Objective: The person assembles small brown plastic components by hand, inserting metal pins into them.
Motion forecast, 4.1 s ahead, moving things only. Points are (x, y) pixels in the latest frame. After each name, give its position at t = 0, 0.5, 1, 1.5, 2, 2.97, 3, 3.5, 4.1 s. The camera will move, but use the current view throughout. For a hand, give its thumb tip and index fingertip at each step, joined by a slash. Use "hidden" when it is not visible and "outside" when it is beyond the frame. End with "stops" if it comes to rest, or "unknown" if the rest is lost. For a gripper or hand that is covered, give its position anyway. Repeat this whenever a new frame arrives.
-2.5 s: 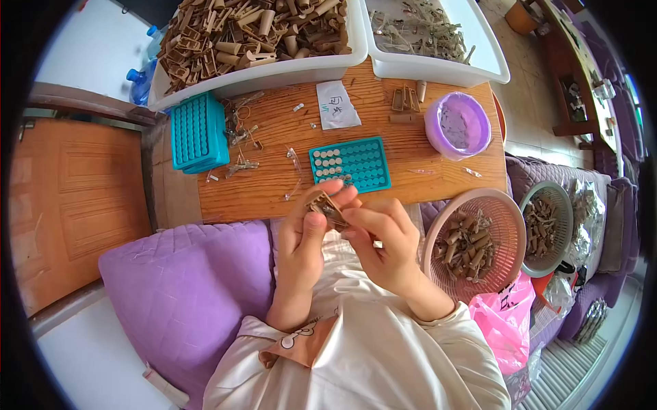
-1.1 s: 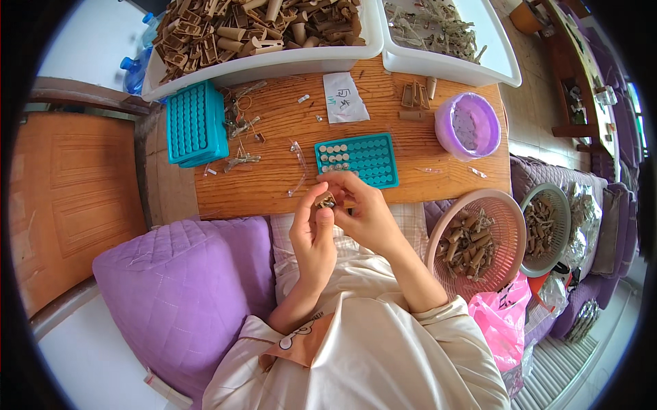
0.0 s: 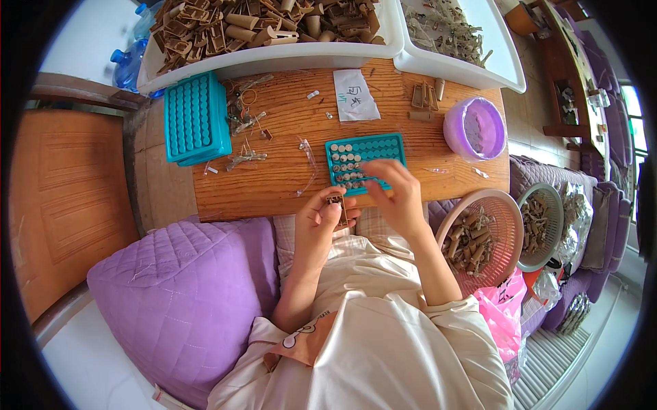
brown plastic shell half with LED insert: (338, 209) (344, 210) (353, 218) (348, 216) (355, 216) (361, 226) (361, 226) (356, 221) (344, 208)
brown plastic shell cover: (420, 116) (420, 116) (420, 116) (420, 116) (420, 116) (420, 116) (420, 116) (413, 119) (359, 209)
left hand: (338, 202)/(343, 189) (343, 208)/(347, 191) (354, 212)/(361, 201) (349, 210)/(356, 200) (359, 221)/(361, 202) (364, 235)/(373, 222) (362, 233)/(370, 221) (359, 221)/(362, 197) (341, 217)/(335, 183)
right hand: (363, 195)/(360, 181) (368, 197)/(371, 193) (372, 212)/(370, 199) (377, 187)/(378, 180) (371, 220)/(375, 215) (405, 135)/(415, 123) (410, 125)/(423, 117) (413, 126)/(424, 120) (365, 226)/(371, 206)

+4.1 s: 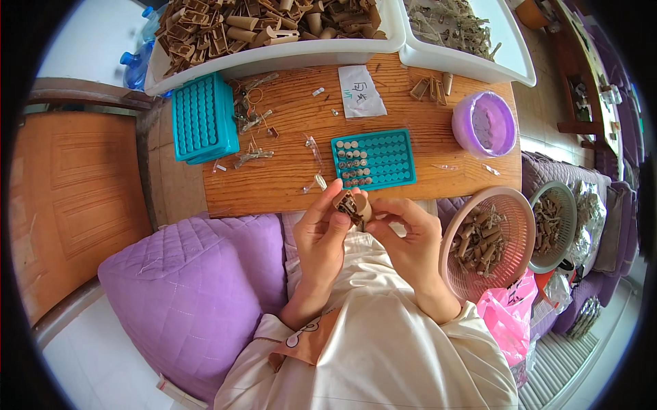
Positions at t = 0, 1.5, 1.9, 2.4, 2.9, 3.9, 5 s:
brown plastic shell half with LED insert: (346, 206) (346, 192) (365, 193) (368, 189) (378, 205) (396, 209) hidden
brown plastic shell cover: (360, 207) (373, 189) (399, 194) (397, 194) (405, 218) (424, 221) hidden
left hand: (342, 215)/(337, 181) (319, 184)/(346, 168) (348, 190)/(371, 169) (348, 184)/(365, 166) (355, 191)/(384, 179) (388, 195)/(405, 183) outside/(264, 1)
right hand: (368, 224)/(373, 204) (483, 132)/(484, 122) (476, 120)/(474, 117) (495, 115)/(490, 102) (405, 181)/(405, 178) (413, 197)/(415, 195) (504, 102)/(498, 92)

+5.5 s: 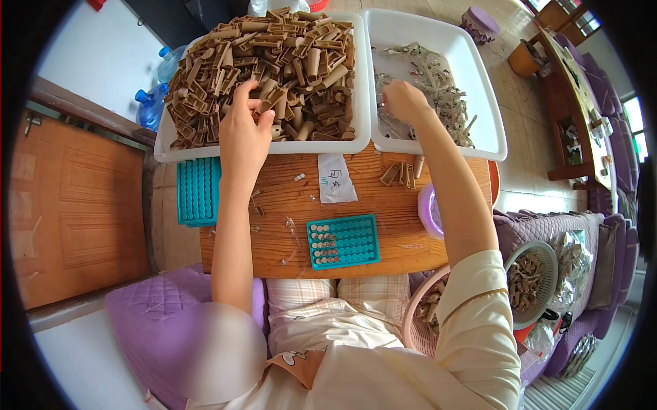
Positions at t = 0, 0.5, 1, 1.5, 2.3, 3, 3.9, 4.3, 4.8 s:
brown plastic shell half: (267, 105) (287, 157) (334, 262) (311, 273) (329, 291) (327, 292) (332, 297) (323, 286) (318, 285)
LED wire bundle with circuit board: hidden (423, 94) (385, 261) (338, 269) (337, 293) (338, 298) (342, 300) (324, 292) (323, 294)
left hand: (267, 112)/(256, 90) (299, 168)/(282, 143) (366, 255)/(356, 236) (339, 270)/(326, 254) (338, 313)/(321, 274) (332, 321)/(323, 273) (341, 313)/(331, 278) (321, 304)/(322, 267) (311, 291)/(313, 259)
right hand: (387, 99)/(386, 93) (428, 88)/(424, 83) (368, 250)/(358, 237) (351, 276)/(349, 264) (343, 301)/(349, 295) (343, 305)/(345, 300) (344, 302)/(353, 304) (336, 307)/(333, 299) (343, 296)/(342, 284)

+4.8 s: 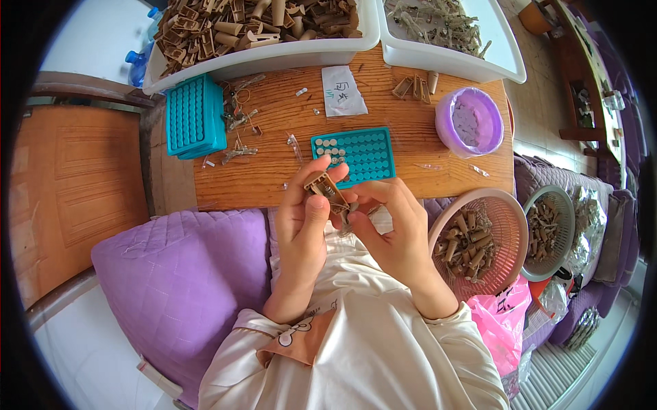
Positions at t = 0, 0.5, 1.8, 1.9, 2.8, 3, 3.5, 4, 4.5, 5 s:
brown plastic shell half: (327, 193) (315, 188) (306, 186) (304, 187) (309, 193) (311, 193) (317, 197) (312, 195) (324, 195) (333, 215)
LED wire bundle with circuit board: (334, 206) (320, 197) hidden hidden hidden hidden hidden hidden hidden hidden
left hand: (319, 198)/(321, 161) (302, 189)/(296, 151) (303, 182)/(304, 159) (301, 184)/(303, 161) (306, 188)/(316, 174) (310, 192)/(318, 175) (317, 194)/(326, 180) (311, 192)/(322, 179) (326, 198)/(332, 183) (333, 222)/(342, 206)
right hand: (359, 211)/(358, 190) (350, 205)/(352, 183) (349, 153)/(348, 146) (344, 154)/(345, 150) (349, 156)/(350, 153) (335, 174)/(335, 172) (338, 195)/(333, 183) (354, 165)/(352, 161) (334, 196)/(330, 188) (361, 178)/(352, 151)

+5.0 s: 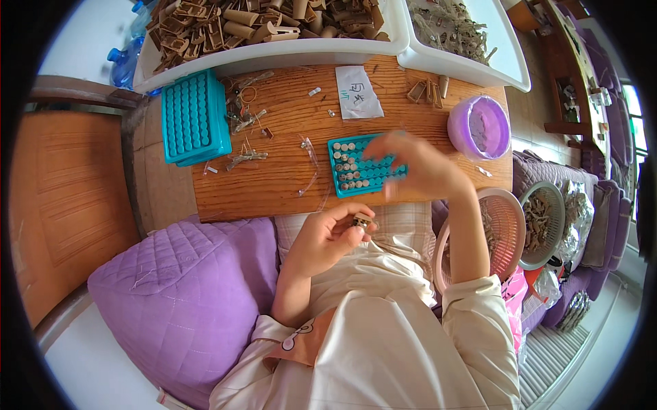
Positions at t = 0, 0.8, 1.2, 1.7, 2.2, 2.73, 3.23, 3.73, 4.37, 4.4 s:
brown plastic shell half: (360, 222) (355, 197) (369, 200) (393, 206) (403, 207) (395, 213) (362, 194) (379, 195) stops
brown plastic shell cover: (416, 91) (424, 109) (387, 196) (403, 207) (411, 206) (399, 213) (361, 193) (378, 193) stops
LED wire bundle with circuit board: hidden (370, 183) (371, 180) (400, 183) (409, 183) (417, 193) (387, 191) (390, 222) (390, 229) (389, 229)
left hand: (362, 230)/(369, 213) (341, 195)/(345, 169) (363, 214)/(354, 178) (403, 222)/(393, 189) (416, 226)/(405, 189) (413, 230)/(406, 206) (355, 196)/(369, 180) (362, 193)/(377, 175) (360, 188)/(379, 176) (359, 187)/(379, 176)
right hand: (386, 184)/(377, 156) (423, 130)/(420, 109) (395, 210)/(397, 185) (404, 219)/(411, 203) (406, 219)/(417, 203) (385, 231)/(395, 201) (475, 128)/(477, 115) (485, 124)/(481, 113) (504, 124)/(500, 121) (504, 125)/(500, 121)

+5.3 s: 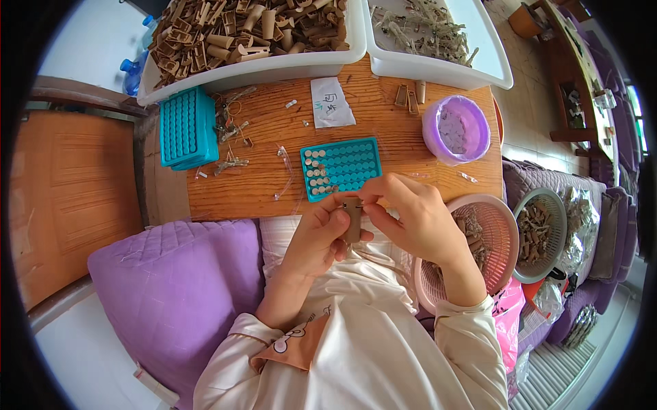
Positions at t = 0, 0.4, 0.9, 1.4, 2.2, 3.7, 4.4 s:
brown plastic shell half: (351, 220) (356, 218) (369, 235) (387, 244) hidden hidden hidden
brown plastic shell cover: (353, 220) (358, 218) (374, 235) (392, 245) hidden hidden hidden
LED wire bundle with circuit board: hidden hidden (338, 211) (383, 211) hidden hidden hidden
LED wire bundle with circuit board: hidden hidden hidden hidden hidden (380, 107) (349, 216)
left hand: (340, 209)/(361, 198) (353, 209)/(363, 197) (368, 249)/(364, 257) (414, 278)/(401, 217) (308, 64)/(295, 52) (342, 98)/(369, 100) (339, 221)/(334, 211)
right hand: (372, 207)/(371, 195) (371, 206)/(374, 199) (403, 223)/(364, 230) (383, 262)/(367, 245) (483, 245)/(487, 233) (401, 143)/(402, 133) (361, 222)/(358, 199)

